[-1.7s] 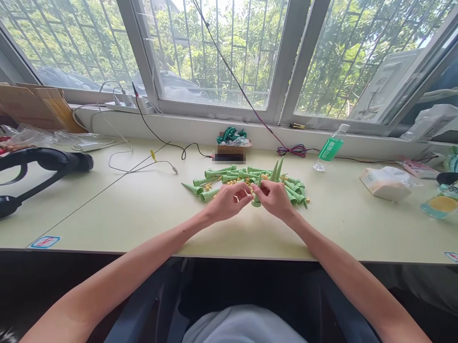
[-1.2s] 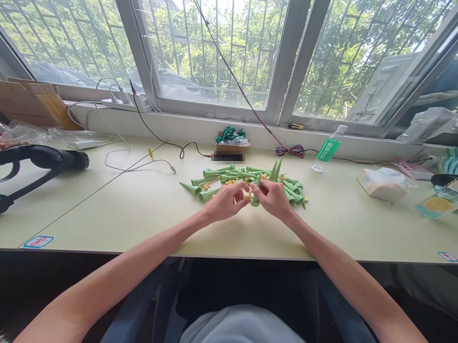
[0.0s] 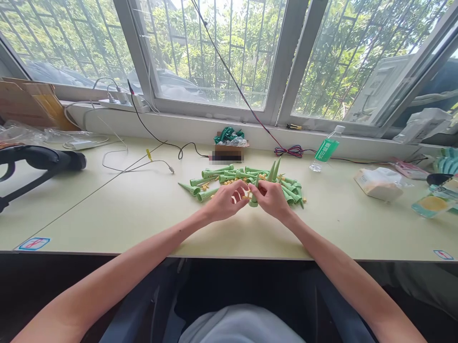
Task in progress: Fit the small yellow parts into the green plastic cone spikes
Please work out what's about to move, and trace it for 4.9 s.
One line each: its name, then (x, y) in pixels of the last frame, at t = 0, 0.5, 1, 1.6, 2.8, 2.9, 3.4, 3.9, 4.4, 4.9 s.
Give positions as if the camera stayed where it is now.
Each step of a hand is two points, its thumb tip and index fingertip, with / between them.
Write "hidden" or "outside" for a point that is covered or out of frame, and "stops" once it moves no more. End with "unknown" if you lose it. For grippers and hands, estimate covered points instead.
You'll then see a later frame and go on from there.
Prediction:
left hand: (250, 200)/(249, 194) (251, 197)/(250, 194) (250, 199)/(247, 197) (251, 197)/(248, 197) (249, 196)/(244, 202) (250, 195)/(243, 204) (248, 196)/(240, 205) stops

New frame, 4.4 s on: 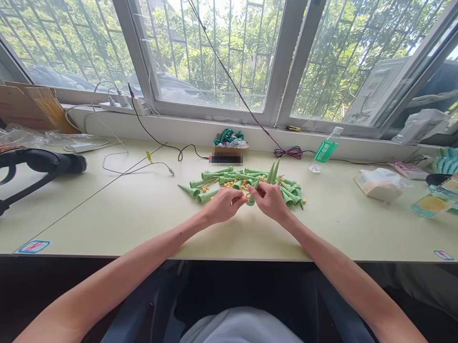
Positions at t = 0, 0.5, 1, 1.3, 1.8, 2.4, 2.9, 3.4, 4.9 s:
green plastic cone spike: (253, 193) (253, 193) (250, 195) (248, 196) (247, 193) (242, 194) (240, 195) stops
small yellow plastic part: (246, 196) (246, 196) (251, 209) (251, 209) hidden hidden hidden hidden (245, 201)
left hand: (249, 199)/(236, 209) (248, 200)/(239, 209) (249, 208)/(249, 210) (246, 209)/(246, 210) (243, 202)/(241, 201) (245, 204)/(240, 204) (244, 207)/(235, 207) (242, 206)/(233, 206) (245, 204)/(238, 207)
right hand: (247, 187)/(261, 198) (248, 187)/(261, 198) (246, 195)/(256, 202) (246, 197)/(254, 202) (248, 196)/(248, 198) (245, 197)/(243, 194) (243, 197)/(243, 196) (246, 202)/(246, 206) (246, 197)/(254, 207)

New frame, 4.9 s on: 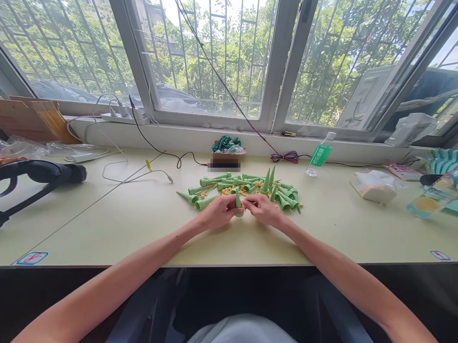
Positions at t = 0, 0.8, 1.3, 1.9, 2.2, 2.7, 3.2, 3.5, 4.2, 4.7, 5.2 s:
left hand: (243, 209)/(236, 212) (247, 208)/(243, 208) (243, 210)/(238, 213) (247, 208)/(243, 209) (245, 207)/(242, 209) (246, 203)/(242, 209) (245, 206)/(241, 209) (245, 206)/(242, 209) (244, 205)/(237, 209) (244, 198)/(238, 203) (239, 193)/(237, 204)

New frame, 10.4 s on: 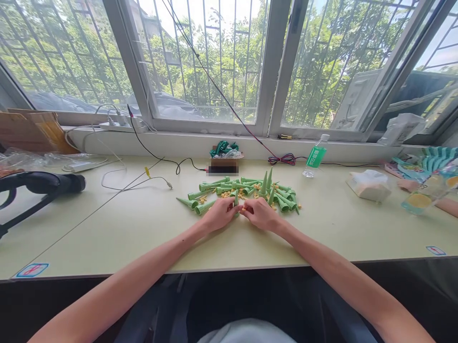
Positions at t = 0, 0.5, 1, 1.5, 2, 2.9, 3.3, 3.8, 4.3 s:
left hand: (240, 206)/(230, 212) (241, 206)/(228, 212) (240, 206)/(229, 212) (240, 205)/(228, 212) (241, 205)/(229, 212) (241, 205)/(229, 212) (241, 205)/(229, 212) (239, 205)/(229, 211) (245, 213)/(240, 214)
right hand: (242, 211)/(248, 216) (243, 210)/(248, 216) (243, 210)/(248, 217) (242, 210)/(247, 218) (241, 211)/(248, 217) (242, 213)/(247, 213) (242, 212)/(247, 213) (239, 209)/(238, 201) (241, 203)/(247, 209)

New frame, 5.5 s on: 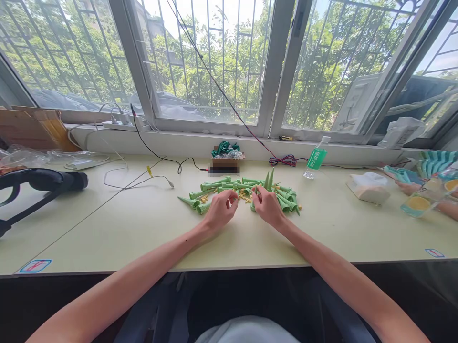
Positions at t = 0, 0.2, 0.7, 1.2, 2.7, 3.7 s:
green plastic cone spike: (205, 208) (205, 208) (205, 208) (205, 208) (207, 195) (233, 213)
left hand: (237, 201)/(237, 202) (236, 201)/(237, 202) (233, 200)/(235, 201) (239, 206)/(239, 212) (217, 185)/(214, 188) (234, 200)/(232, 189)
right hand: (254, 194)/(251, 193) (254, 194)/(252, 186) (243, 207)/(239, 207) (242, 218)/(239, 221) (228, 206)/(220, 207) (242, 208)/(233, 207)

